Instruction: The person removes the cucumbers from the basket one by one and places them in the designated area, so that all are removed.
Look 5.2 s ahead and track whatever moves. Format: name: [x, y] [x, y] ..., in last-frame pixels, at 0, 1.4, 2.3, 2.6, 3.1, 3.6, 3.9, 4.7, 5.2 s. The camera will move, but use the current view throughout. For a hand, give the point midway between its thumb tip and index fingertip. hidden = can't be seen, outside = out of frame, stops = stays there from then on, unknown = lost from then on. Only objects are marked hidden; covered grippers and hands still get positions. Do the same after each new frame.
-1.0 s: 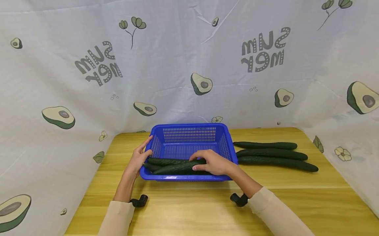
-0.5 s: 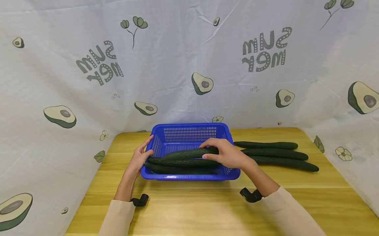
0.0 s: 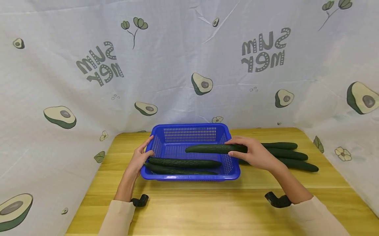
dark green cucumber: [222, 149] [285, 165] [283, 174] [281, 172] [278, 174] stops
right hand: [234, 150] [292, 163] [287, 172] [286, 171] [283, 168] [256, 152] [235, 150] [203, 153] [200, 159]

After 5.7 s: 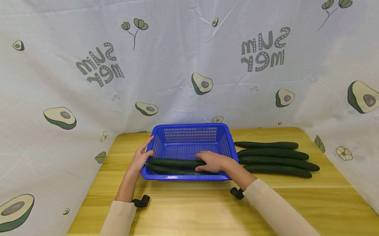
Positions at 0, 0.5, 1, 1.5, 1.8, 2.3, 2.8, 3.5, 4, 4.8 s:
long dark green cucumber: [185, 164] [185, 165] [187, 156] [189, 151] [194, 147] [214, 146] [230, 149] [257, 155] [273, 161] [284, 170]
right hand: [201, 165] [200, 168] [199, 157] [202, 151] [208, 147] [228, 146] [245, 148] [273, 155] [291, 161] [301, 170]

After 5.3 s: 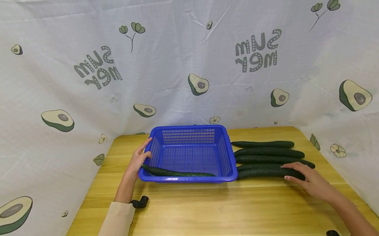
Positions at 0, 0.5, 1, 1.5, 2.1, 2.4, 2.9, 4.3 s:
right hand: [292, 173] [290, 175] [290, 178] [277, 161] [234, 149] [212, 155] [191, 162] [188, 176]

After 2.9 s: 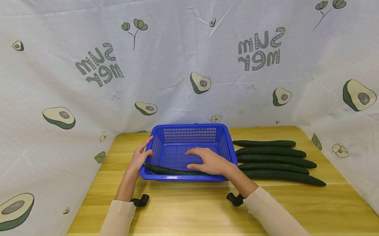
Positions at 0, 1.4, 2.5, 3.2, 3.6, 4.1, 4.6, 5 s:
slender dark green cucumber: [179, 172] [181, 172] [193, 148] [235, 149] [253, 151] [279, 155] [284, 170] [284, 179]
right hand: [193, 161] [189, 174] [202, 149] [243, 150] [262, 152] [290, 156] [297, 172] [290, 181]

